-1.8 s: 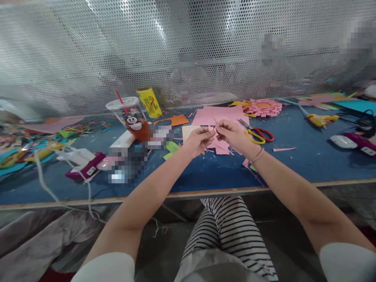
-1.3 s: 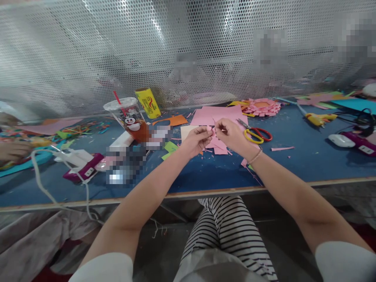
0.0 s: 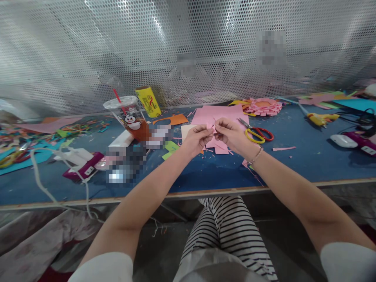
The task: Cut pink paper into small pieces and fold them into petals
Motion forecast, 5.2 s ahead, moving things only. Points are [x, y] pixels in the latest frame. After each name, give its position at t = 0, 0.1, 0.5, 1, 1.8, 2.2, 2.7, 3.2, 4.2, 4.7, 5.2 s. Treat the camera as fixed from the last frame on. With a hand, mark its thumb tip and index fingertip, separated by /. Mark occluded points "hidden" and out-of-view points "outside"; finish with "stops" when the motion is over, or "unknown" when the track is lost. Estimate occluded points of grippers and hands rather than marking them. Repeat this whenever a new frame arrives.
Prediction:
right hand: [215, 127]/[218, 128] [216, 127]/[218, 128] [216, 129]/[217, 129] [218, 131]/[216, 131] [218, 130]/[213, 130] [218, 130]/[212, 129] [219, 131]/[212, 130] [219, 134]/[210, 131] [219, 138]/[209, 133] [220, 132]/[217, 134] [217, 130]/[221, 135]

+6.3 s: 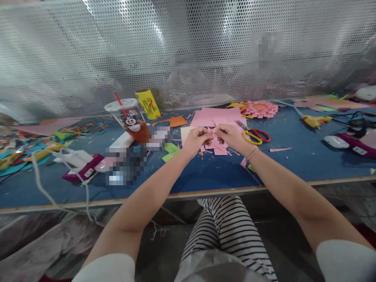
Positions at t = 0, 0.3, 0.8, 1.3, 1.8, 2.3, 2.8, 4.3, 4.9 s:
left hand: [215, 134]/[209, 136] [214, 133]/[211, 133] [211, 132]/[207, 130] [212, 136]/[208, 131] [212, 139]/[204, 132] [213, 140]/[205, 133] [211, 140]/[203, 133] [211, 136]/[211, 133] [211, 136]/[210, 133]
right hand: [214, 131]/[219, 137] [213, 132]/[214, 133] [216, 132]/[211, 133] [212, 135]/[209, 130] [213, 136]/[209, 135] [215, 136]/[212, 138] [212, 139]/[210, 140] [212, 135]/[215, 133] [212, 135]/[215, 133]

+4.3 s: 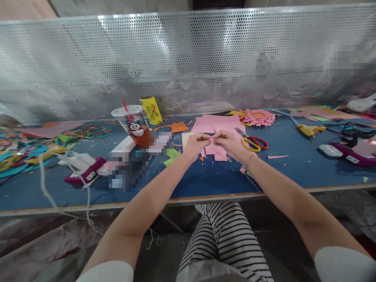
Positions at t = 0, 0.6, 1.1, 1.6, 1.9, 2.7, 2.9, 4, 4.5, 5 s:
left hand: [212, 142]/[212, 139] [212, 142]/[212, 139] [208, 139]/[212, 140] [212, 141]/[206, 135] [212, 140]/[206, 135] [213, 141]/[209, 138] [210, 147]/[211, 145] [206, 151]/[209, 148] [210, 141]/[208, 142] [208, 138]/[204, 138]
right hand: [213, 141]/[216, 140] [213, 141]/[216, 140] [212, 138]/[212, 140] [212, 139]/[213, 142] [211, 140]/[213, 143] [213, 138]/[214, 137] [217, 141]/[219, 141] [222, 151]/[220, 142] [217, 143]/[215, 140] [218, 144]/[212, 141]

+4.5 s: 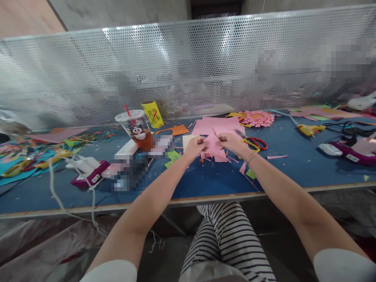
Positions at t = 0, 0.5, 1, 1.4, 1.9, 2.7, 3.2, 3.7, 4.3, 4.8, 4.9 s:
small folded pink paper piece: [213, 143] [211, 141] [212, 138] [213, 138] [213, 137] [213, 135] [213, 136] [212, 135] [213, 133] stops
left hand: [210, 143]/[208, 143] [207, 140]/[204, 140] [211, 142]/[211, 137] [212, 141]/[211, 138] [212, 144]/[211, 140] [214, 142]/[209, 133] [210, 138]/[206, 136] [210, 138]/[205, 136] [208, 137]/[206, 135] [206, 135]/[204, 135] [206, 135]/[204, 135]
right hand: [217, 144]/[215, 142] [217, 145]/[211, 142] [215, 136]/[215, 140] [216, 136]/[215, 136] [218, 134]/[219, 135] [219, 132]/[221, 133] [219, 131]/[222, 133] [219, 132]/[222, 133] [220, 131]/[223, 132] [216, 134]/[219, 128] unknown

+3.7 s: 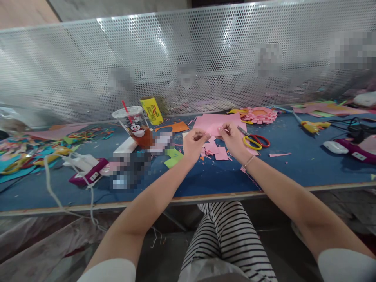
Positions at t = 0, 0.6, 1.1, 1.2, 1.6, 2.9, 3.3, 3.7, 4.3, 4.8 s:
left hand: [210, 135]/[205, 134] [209, 135]/[206, 133] [206, 132]/[204, 132] [206, 132]/[204, 132] [212, 137]/[209, 134] [215, 142]/[212, 140] [214, 139]/[210, 141] stops

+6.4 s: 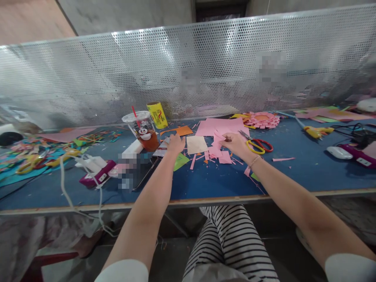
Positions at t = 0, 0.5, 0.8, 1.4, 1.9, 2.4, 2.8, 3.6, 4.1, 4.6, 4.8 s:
left hand: [189, 138]/[187, 139] [215, 143]/[211, 140] [214, 140]/[211, 139] [213, 139]/[210, 140] [213, 139]/[209, 140] [211, 136]/[208, 141] [215, 139]/[211, 144] [217, 141]/[213, 146] [216, 140]/[211, 145] [212, 138]/[212, 144] [206, 134]/[208, 140]

